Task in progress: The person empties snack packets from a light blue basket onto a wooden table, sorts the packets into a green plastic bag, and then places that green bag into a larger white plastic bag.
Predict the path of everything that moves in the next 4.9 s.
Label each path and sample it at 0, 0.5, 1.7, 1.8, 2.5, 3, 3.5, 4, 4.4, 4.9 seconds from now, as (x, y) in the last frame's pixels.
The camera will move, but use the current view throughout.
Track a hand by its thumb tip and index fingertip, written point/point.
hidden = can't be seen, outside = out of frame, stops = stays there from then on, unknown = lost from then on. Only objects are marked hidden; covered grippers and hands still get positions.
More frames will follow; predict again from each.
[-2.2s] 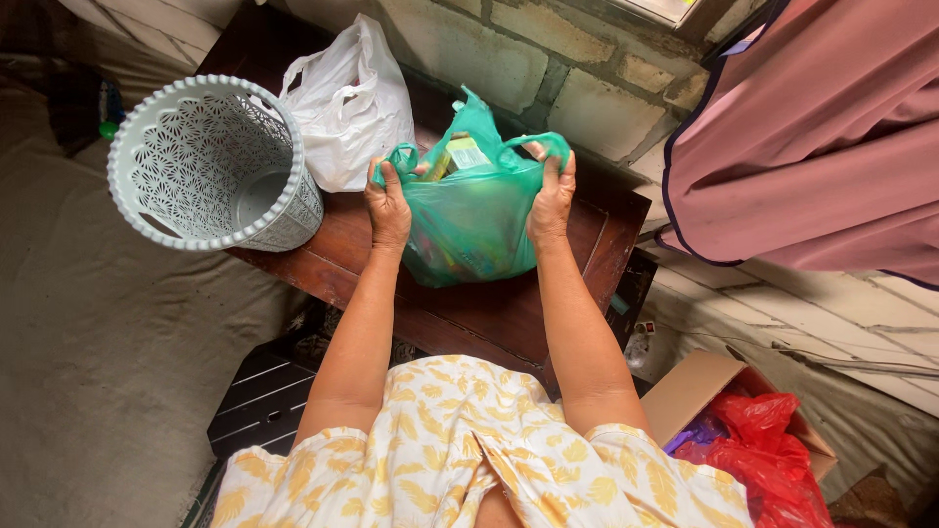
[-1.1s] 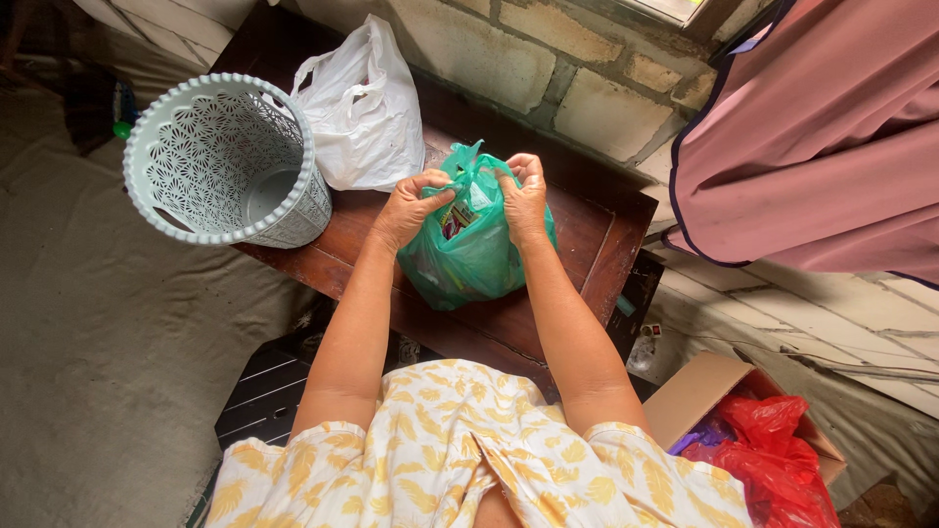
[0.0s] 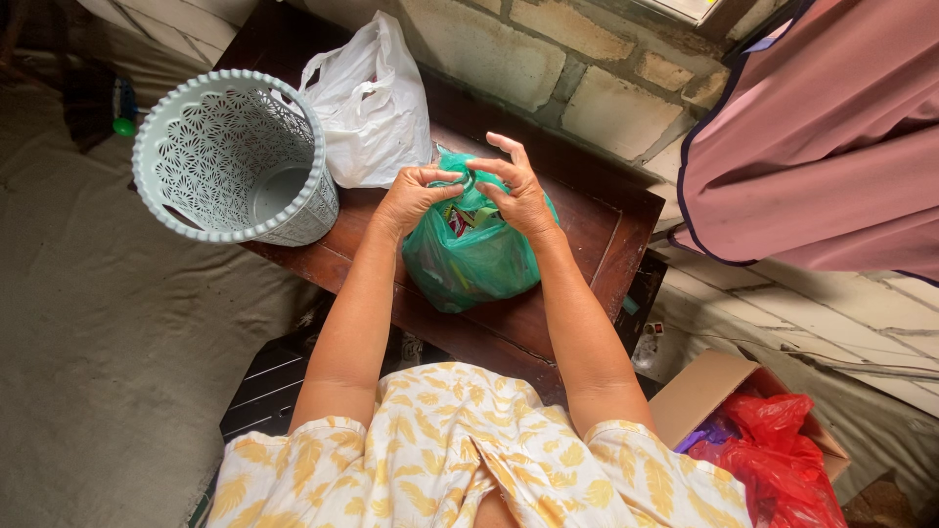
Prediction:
left hand: (461, 192)/(463, 179) (452, 163)/(438, 140) (447, 198)/(451, 182) (446, 198)/(449, 176) (455, 180)/(453, 144) (458, 183)/(471, 157) (458, 166)/(453, 162) (475, 188)/(474, 170) (474, 178)/(473, 171) (478, 180)/(477, 154)
right hand: (479, 188)/(474, 167) (485, 164)/(484, 158) (477, 172)/(474, 165) (479, 169)/(476, 163) (495, 179)/(500, 182) (496, 182)/(498, 163) (481, 192)/(483, 148) (492, 177)/(495, 178) (497, 194)/(501, 172) (504, 193)/(503, 188)

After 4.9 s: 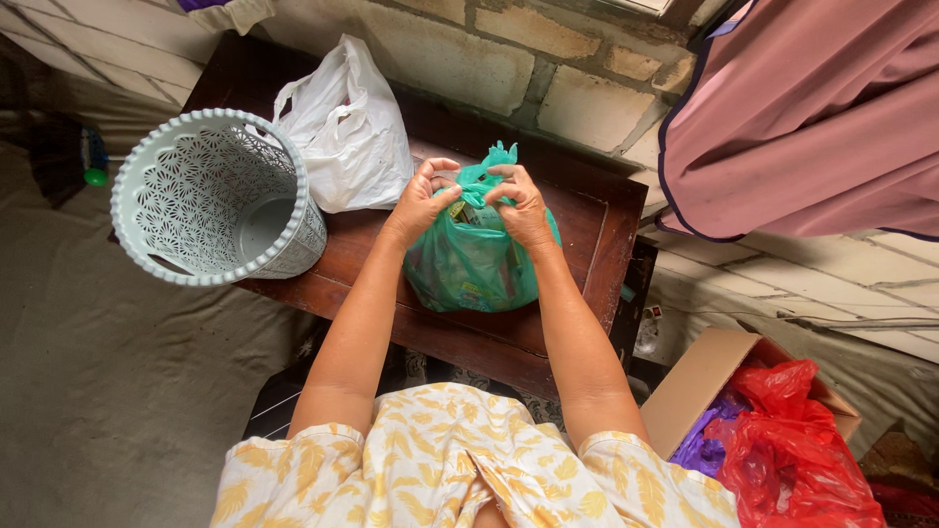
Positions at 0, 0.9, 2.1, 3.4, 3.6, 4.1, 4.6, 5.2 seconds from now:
green plastic bag: (474, 245) (466, 241) (478, 230) (489, 214) (497, 210) (518, 247) stops
white plastic bag: (348, 133) (348, 133) (348, 133) (348, 133) (348, 133) (348, 133) (340, 115) (370, 137)
left hand: (461, 191)/(458, 166) (454, 193)/(446, 179) (463, 232)/(458, 207) (402, 201)/(390, 181) (371, 202)/(337, 187) (348, 183)/(305, 176) (346, 178)/(338, 176) (383, 190)/(380, 191)
right hand: (489, 202)/(487, 196) (522, 184)/(515, 182) (491, 220)/(497, 205) (485, 150)/(490, 154) (435, 168)/(453, 150) (379, 160)/(392, 116) (388, 157)/(396, 132) (438, 167)/(445, 166)

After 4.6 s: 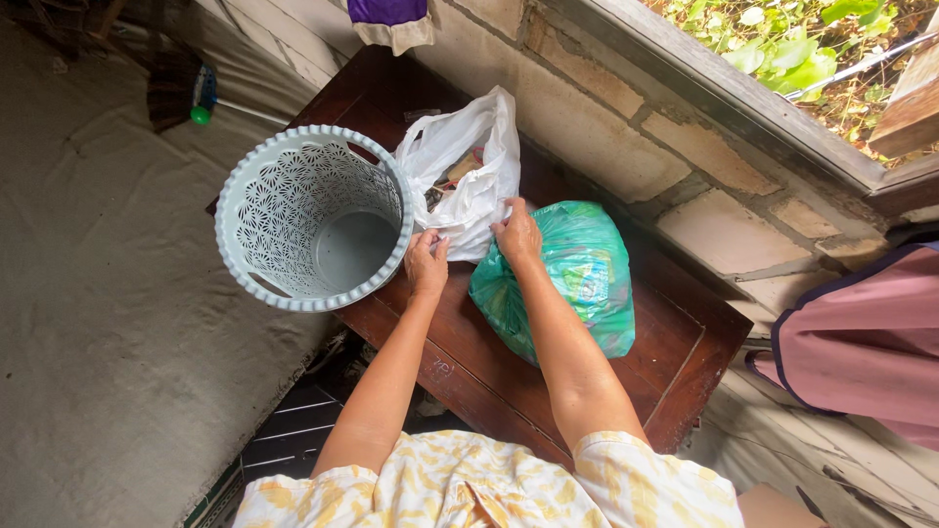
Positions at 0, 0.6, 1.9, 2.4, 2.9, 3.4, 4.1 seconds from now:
white plastic bag: (461, 176) (483, 205) (509, 252) (521, 259) (509, 320) (504, 354) (520, 323)
left hand: (447, 239)/(439, 234) (483, 268)/(479, 266) (503, 267)/(482, 242) (483, 262)/(484, 253) (476, 319)/(472, 307) (470, 369)/(459, 352) (495, 330)/(485, 308)
right hand: (493, 229)/(509, 206) (538, 252)/(545, 252) (545, 275)/(567, 263) (591, 259)/(588, 260) (572, 295)/(570, 316) (569, 313)/(572, 334) (641, 289)/(632, 291)

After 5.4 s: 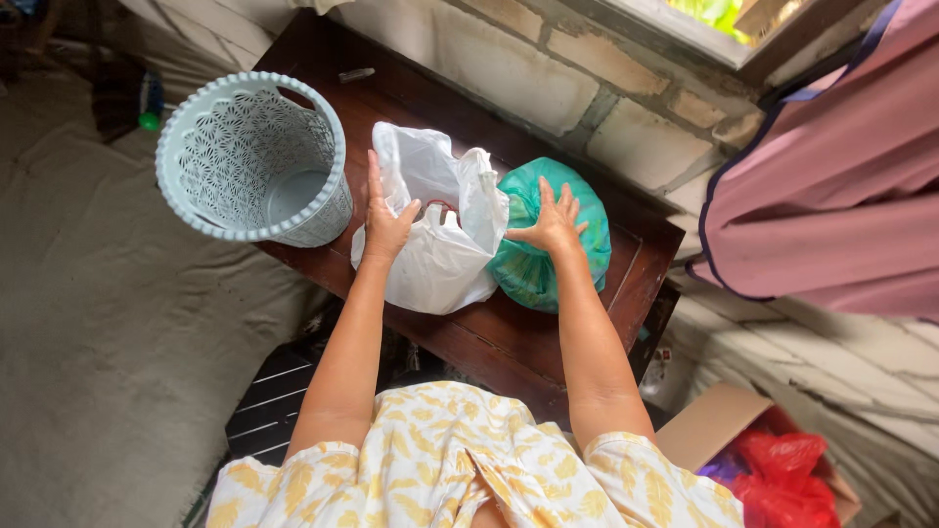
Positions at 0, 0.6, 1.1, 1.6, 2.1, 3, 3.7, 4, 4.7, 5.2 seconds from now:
green plastic bag: (549, 235) (549, 236) (559, 229) (574, 136) (515, 122) (440, 225) (431, 239) (438, 238) (438, 231) (446, 230)
white plastic bag: (433, 223) (435, 233) (439, 230) (449, 230) (450, 248) (419, 293) (498, 274) (503, 278) (507, 269) (514, 276)
left hand: (417, 207)/(369, 152) (428, 207)/(393, 164) (415, 217)/(414, 217) (390, 221)/(399, 212) (393, 219)/(402, 210) (374, 181)/(351, 176) (390, 212)/(353, 172) (395, 210)/(363, 169) (392, 208)/(389, 193) (449, 239)/(404, 193)
right hand: (508, 237)/(544, 175) (487, 282)/(515, 210) (526, 254)/(522, 232) (586, 171)/(612, 149) (550, 130)/(591, 96) (489, 256)/(480, 227) (489, 214)/(484, 194) (490, 210)/(487, 208) (508, 220)/(510, 220) (492, 229)/(492, 217)

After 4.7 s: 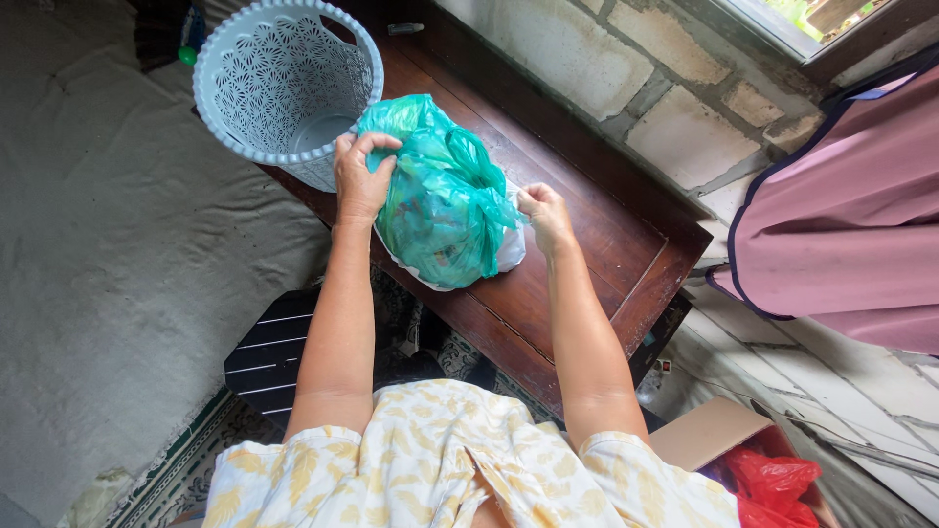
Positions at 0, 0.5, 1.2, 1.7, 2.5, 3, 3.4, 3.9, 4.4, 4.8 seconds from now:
green plastic bag: (439, 192) (447, 192) (441, 188) (454, 182) (473, 170) (481, 172) (494, 176) (499, 164) (502, 149) (515, 145)
white plastic bag: (506, 243) (512, 251) (509, 245) (513, 240) (531, 234) (535, 235) (539, 241) (540, 233) (543, 216) (553, 203)
left hand: (396, 162)/(394, 145) (448, 201)/(410, 148) (396, 184)/(402, 147) (404, 168)/(423, 144) (417, 163)/(444, 141) (418, 179)/(460, 111) (438, 167)/(487, 138) (447, 145)/(487, 126) (461, 121)/(494, 110) (505, 102)/(505, 102)
right hand: (516, 195)/(517, 196) (498, 201)/(499, 189) (524, 202)/(508, 186) (525, 208)/(532, 198) (554, 169)/(553, 161) (566, 155)/(568, 134) (565, 150)/(578, 137) (578, 130)/(576, 130) (576, 100)/(582, 107) (589, 69)/(586, 72)

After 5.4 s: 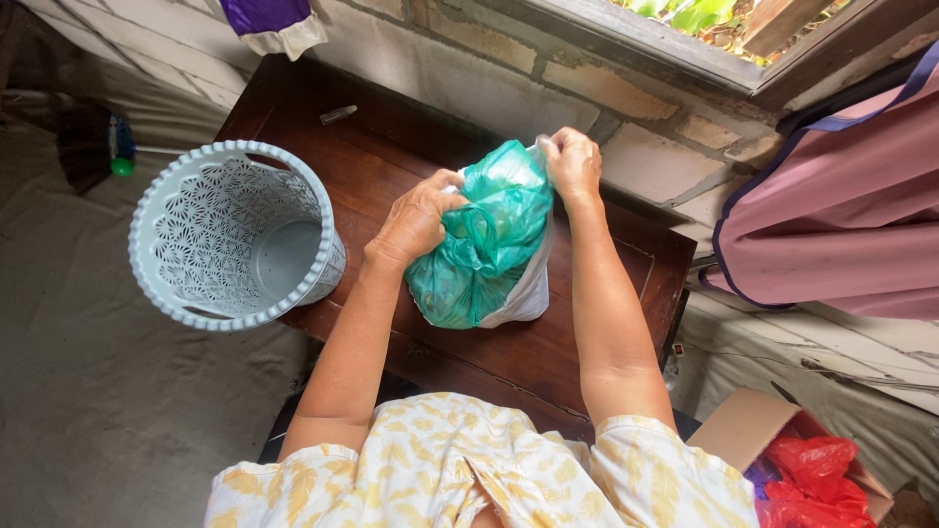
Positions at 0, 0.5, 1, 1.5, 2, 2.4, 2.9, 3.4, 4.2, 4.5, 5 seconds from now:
green plastic bag: (478, 238) (491, 256) (475, 255) (498, 245) (494, 226) (487, 228) (484, 208) (452, 198) (439, 200) (439, 199) (464, 205)
white plastic bag: (525, 287) (536, 284) (522, 280) (470, 295) (468, 283) (479, 284) (493, 271) (465, 264) (466, 260) (463, 257) (473, 264)
left hand: (435, 220)/(470, 210) (459, 232)/(470, 225) (437, 226)/(430, 199) (446, 235)/(425, 195) (402, 226)/(405, 215) (499, 331)/(505, 264) (483, 262)/(472, 259) (459, 236)/(441, 221) (434, 230)/(421, 229) (430, 222)/(374, 209) (411, 223)/(405, 214)
right hand: (543, 139)/(553, 145) (572, 139)/(564, 155) (541, 236)/(569, 211) (574, 226)/(564, 214) (595, 237)/(576, 221) (565, 278)/(550, 251) (596, 228)/(595, 228) (494, 222)/(503, 191) (473, 219)/(478, 210) (476, 213)/(502, 187) (511, 212)/(512, 197)

